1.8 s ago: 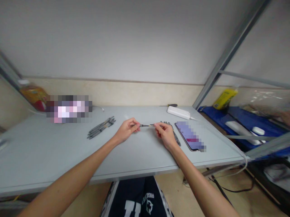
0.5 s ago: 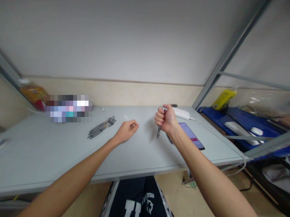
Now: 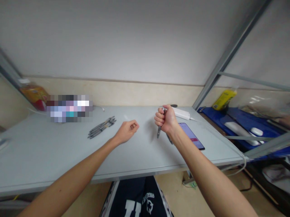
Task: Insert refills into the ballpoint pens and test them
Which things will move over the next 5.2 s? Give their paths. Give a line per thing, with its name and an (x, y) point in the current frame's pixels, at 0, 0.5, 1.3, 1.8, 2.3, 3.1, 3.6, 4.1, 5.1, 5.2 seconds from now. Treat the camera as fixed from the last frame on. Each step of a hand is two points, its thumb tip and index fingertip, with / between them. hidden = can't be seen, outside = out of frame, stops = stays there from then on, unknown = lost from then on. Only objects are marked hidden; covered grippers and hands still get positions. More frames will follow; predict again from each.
grey retractable ballpoint pen: (160, 124) (153, 127) (157, 125) (162, 136) (163, 135) (165, 137) (164, 133) stops
grey retractable ballpoint pen: (103, 129) (103, 129) (103, 129) (97, 134) hidden hidden (137, 124) (140, 126) (137, 131) (138, 131)
left hand: (138, 126)/(138, 129) (124, 123)/(127, 120) (116, 123)/(120, 120) (115, 122)/(119, 120) (117, 121)/(121, 121) (119, 122)/(121, 121) (140, 128)/(141, 123) (137, 127)/(135, 128) (135, 132)/(136, 134) (136, 133)/(137, 134)
right hand: (162, 105)/(165, 113) (150, 118)/(149, 119) (156, 125)/(157, 124) (158, 125)/(158, 126) (160, 124)/(161, 126) (160, 126)/(161, 126) (142, 134)/(139, 125) (147, 126)/(147, 128) (144, 131)/(143, 133) (144, 130)/(144, 132)

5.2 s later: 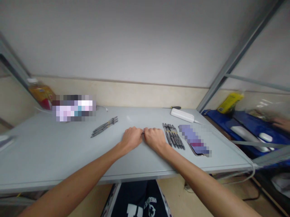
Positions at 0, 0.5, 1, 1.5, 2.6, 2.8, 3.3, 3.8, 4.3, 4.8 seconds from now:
grey retractable ballpoint pen: (143, 133) (142, 131) (140, 130) (145, 126) (145, 125) (145, 124) (146, 124) (144, 121) (138, 117) (140, 118)
left hand: (139, 134)/(139, 135) (142, 133)/(140, 137) (142, 133)/(140, 138) (143, 127)/(141, 132) (140, 120)/(137, 124) (140, 120)/(137, 123) (139, 120)/(136, 123) (137, 117)/(133, 121) (134, 114)/(129, 118) (135, 115)/(131, 119)
right hand: (147, 132)/(147, 134) (145, 130)/(145, 131) (143, 129)/(143, 130) (148, 126)/(149, 128) (148, 127)/(149, 128) (148, 124)/(150, 129) (150, 123)/(150, 130) (153, 123)/(153, 121) (159, 120)/(158, 118) (158, 121)/(157, 119)

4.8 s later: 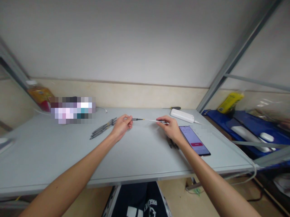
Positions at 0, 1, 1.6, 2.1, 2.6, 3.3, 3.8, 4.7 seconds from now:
grey retractable ballpoint pen: (139, 119) (146, 123) (147, 126) (148, 126) (148, 126) (147, 124) (148, 129) (149, 128)
left hand: (134, 116)/(130, 120) (138, 119)/(134, 123) (140, 123)/(136, 124) (139, 122)/(135, 124) (139, 123)/(135, 124) (139, 122)/(135, 124) (140, 126)/(136, 126) (142, 126)/(138, 129)
right hand: (157, 122)/(156, 120) (153, 124)/(151, 122) (152, 122)/(152, 133) (154, 121)/(156, 133) (156, 121)/(156, 134) (154, 126)/(154, 124) (154, 129)/(154, 135) (156, 128)/(154, 132)

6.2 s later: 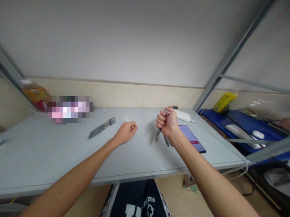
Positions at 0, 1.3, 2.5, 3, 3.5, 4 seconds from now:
grey retractable ballpoint pen: (160, 127) (158, 128) (164, 138) (163, 139) (163, 135) (163, 135)
left hand: (137, 128)/(137, 131) (138, 129)/(137, 133) (137, 129)/(137, 133) (133, 126)/(134, 127) (117, 124)/(119, 120) (120, 125)/(126, 123)
right hand: (165, 108)/(166, 115) (159, 112)/(156, 115) (157, 127)/(158, 126) (156, 126)/(156, 125) (141, 133)/(139, 132) (140, 136)/(137, 135)

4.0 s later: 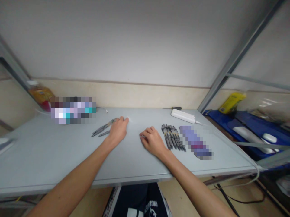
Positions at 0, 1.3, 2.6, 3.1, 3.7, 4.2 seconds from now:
grey retractable ballpoint pen: (107, 133) (147, 132) (148, 130) (150, 129) (149, 127) (148, 125)
left hand: (122, 125)/(128, 124) (146, 135)/(145, 136) (144, 129)/(145, 131) (143, 126)/(140, 127) (141, 123)/(139, 126) (140, 122)/(138, 124)
right hand: (142, 137)/(140, 136) (148, 135)/(149, 135) (151, 132)/(151, 131) (151, 132)/(152, 131) (153, 128)/(154, 131) (155, 125)/(154, 130)

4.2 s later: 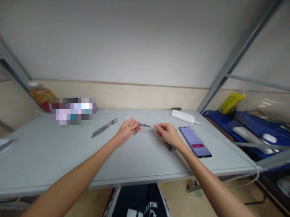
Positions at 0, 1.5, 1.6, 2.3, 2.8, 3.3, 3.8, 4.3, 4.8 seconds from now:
grey retractable ballpoint pen: (148, 126) (142, 122) (142, 122) (149, 126) (151, 128) (150, 125) (150, 126) (150, 130) (152, 126)
left hand: (140, 123)/(137, 125) (136, 120)/(134, 122) (136, 120)/(134, 122) (139, 122)/(137, 125) (142, 125)/(139, 126) (140, 123)/(137, 124) (140, 123)/(137, 125) (141, 125)/(137, 126) (145, 130)/(142, 130)
right hand: (155, 126)/(154, 130) (162, 124)/(161, 122) (162, 124)/(161, 122) (154, 127)/(153, 125) (158, 123)/(154, 127) (160, 123)/(159, 133) (156, 128)/(156, 130) (155, 131)/(155, 137) (161, 121)/(161, 126)

